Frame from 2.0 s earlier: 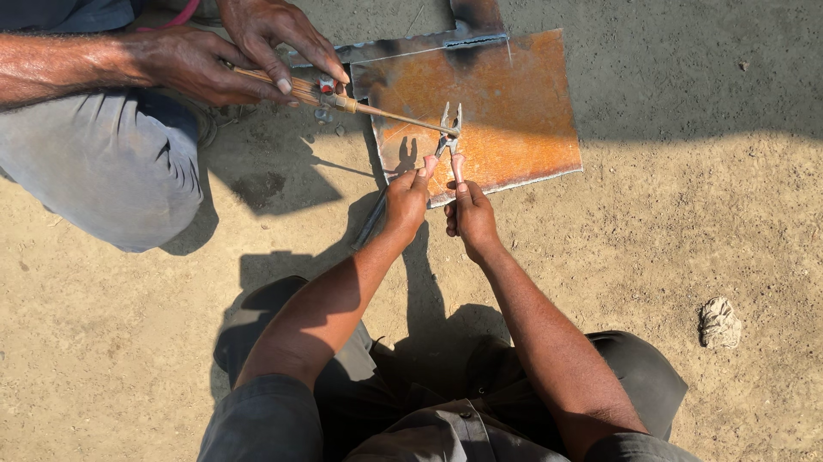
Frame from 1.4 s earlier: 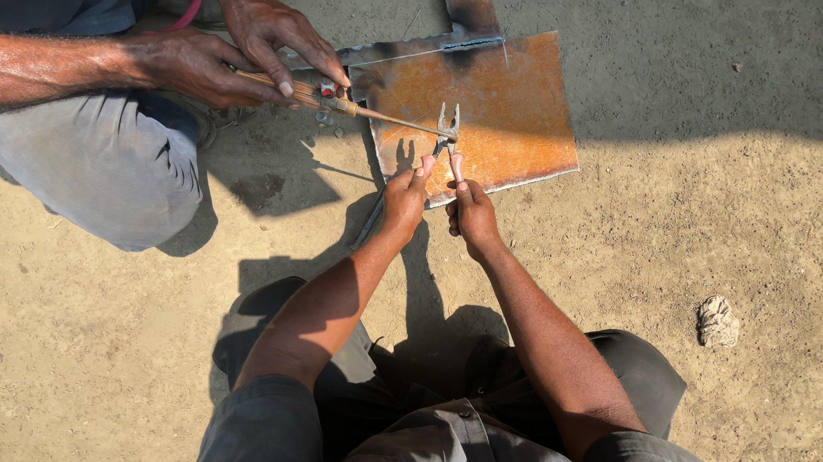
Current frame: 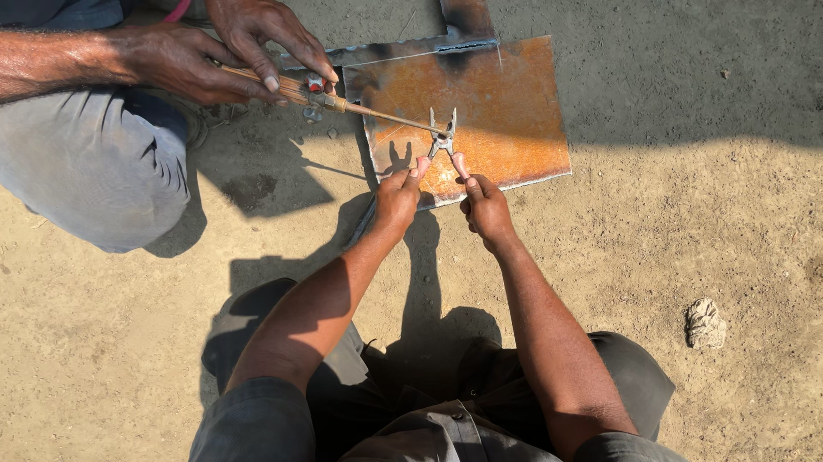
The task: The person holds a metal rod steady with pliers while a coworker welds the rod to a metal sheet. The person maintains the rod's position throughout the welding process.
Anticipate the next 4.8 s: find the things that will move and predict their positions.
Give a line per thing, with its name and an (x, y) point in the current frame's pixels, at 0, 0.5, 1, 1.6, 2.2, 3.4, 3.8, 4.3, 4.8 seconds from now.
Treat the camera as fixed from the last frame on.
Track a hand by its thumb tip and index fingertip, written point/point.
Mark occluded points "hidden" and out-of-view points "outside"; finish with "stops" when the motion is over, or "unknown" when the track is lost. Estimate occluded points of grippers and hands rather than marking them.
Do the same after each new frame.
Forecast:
right hand: (470, 181)/(456, 183) (451, 183)/(437, 184) (471, 175)/(456, 178) stops

